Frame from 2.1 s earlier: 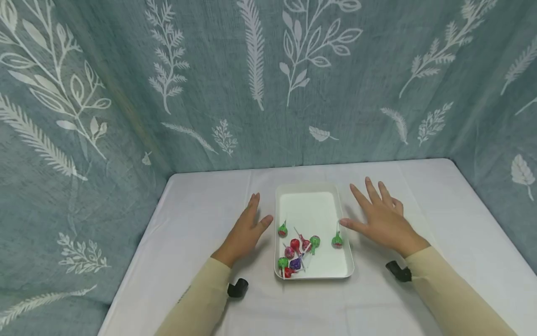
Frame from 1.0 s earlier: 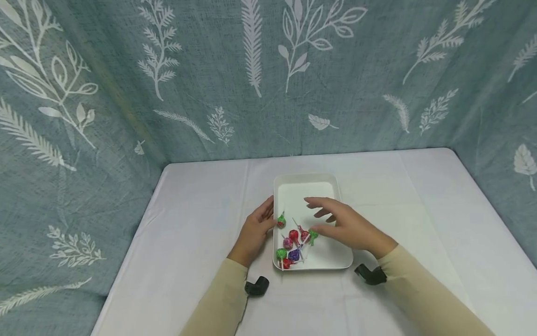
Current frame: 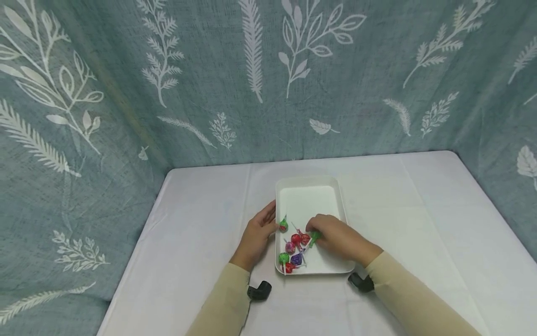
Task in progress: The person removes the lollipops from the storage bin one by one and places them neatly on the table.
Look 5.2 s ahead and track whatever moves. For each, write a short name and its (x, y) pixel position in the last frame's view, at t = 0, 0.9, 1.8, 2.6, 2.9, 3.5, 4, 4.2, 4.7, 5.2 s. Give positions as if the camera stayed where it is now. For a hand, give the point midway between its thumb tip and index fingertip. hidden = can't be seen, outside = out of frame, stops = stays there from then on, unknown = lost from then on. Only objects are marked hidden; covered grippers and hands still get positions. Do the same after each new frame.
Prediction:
green lollipop: (315, 236) (325, 220) (355, 197) (368, 189) (368, 186) (368, 186) stops
right hand: (300, 235) (311, 218) (339, 196) (353, 187) (352, 184) (354, 183) (355, 185) (354, 184) (358, 180) (346, 177)

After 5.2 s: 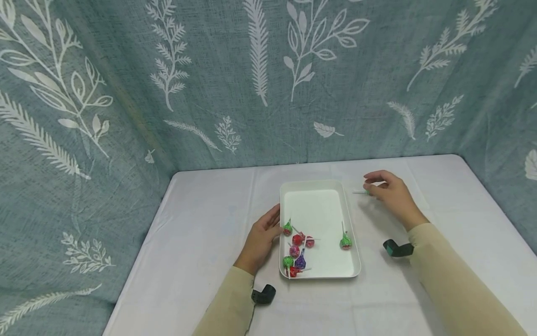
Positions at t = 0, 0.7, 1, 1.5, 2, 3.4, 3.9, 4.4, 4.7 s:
red lollipop: (310, 242) (310, 242) (310, 242) (310, 242) (309, 243) (321, 215) (332, 208) (348, 199) (362, 192)
right hand: (351, 180) (317, 195) (306, 205) (295, 227) (294, 241) (307, 216) (319, 206) (335, 197) (347, 190)

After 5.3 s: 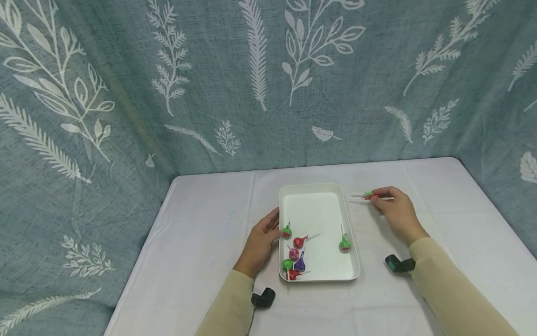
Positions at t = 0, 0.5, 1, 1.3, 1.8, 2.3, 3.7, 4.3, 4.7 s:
right hand: (359, 194) (361, 197) (361, 197) (362, 196) (358, 192) (338, 191) (283, 212) (275, 227) (276, 234)

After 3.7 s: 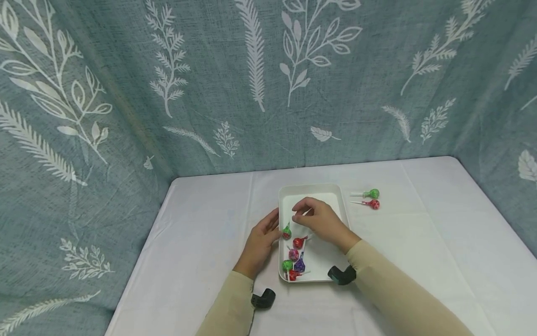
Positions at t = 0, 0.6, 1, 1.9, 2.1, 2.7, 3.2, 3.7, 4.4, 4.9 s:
green and red lollipop: (286, 232) (286, 231) (289, 235) (291, 237) (291, 233) (296, 241) (300, 244) (303, 228) (307, 215) (307, 219)
right hand: (282, 213) (275, 228) (275, 235) (279, 235) (279, 228) (280, 243) (288, 248) (294, 227) (291, 214) (300, 210)

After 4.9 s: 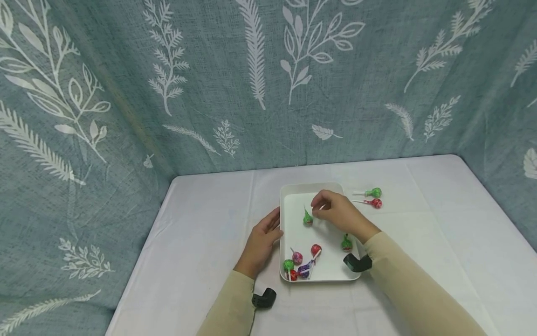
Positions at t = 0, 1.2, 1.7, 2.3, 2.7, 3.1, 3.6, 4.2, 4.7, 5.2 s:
green and red lollipop: (308, 218) (308, 217) (325, 201) (355, 198) (367, 200) (374, 204) (377, 208) (378, 209) (383, 209) (383, 209)
right hand: (301, 209) (294, 217) (311, 200) (341, 195) (354, 196) (359, 200) (364, 204) (366, 202) (367, 198) (356, 198)

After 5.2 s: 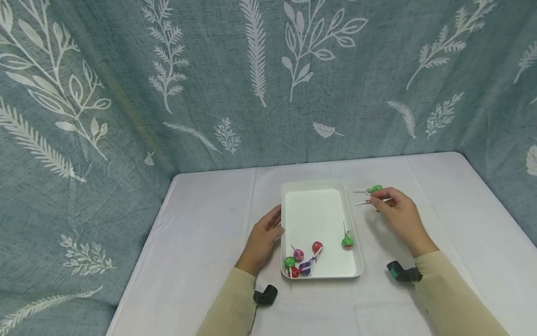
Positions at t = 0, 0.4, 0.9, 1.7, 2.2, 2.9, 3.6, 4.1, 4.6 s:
pink lollipop: (299, 255) (299, 255) (299, 255) (299, 254) (308, 237) (325, 216) (359, 205) (377, 208) (379, 209)
right hand: (357, 196) (331, 209) (297, 232) (284, 254) (293, 236) (312, 215) (346, 204) (363, 205) (366, 207)

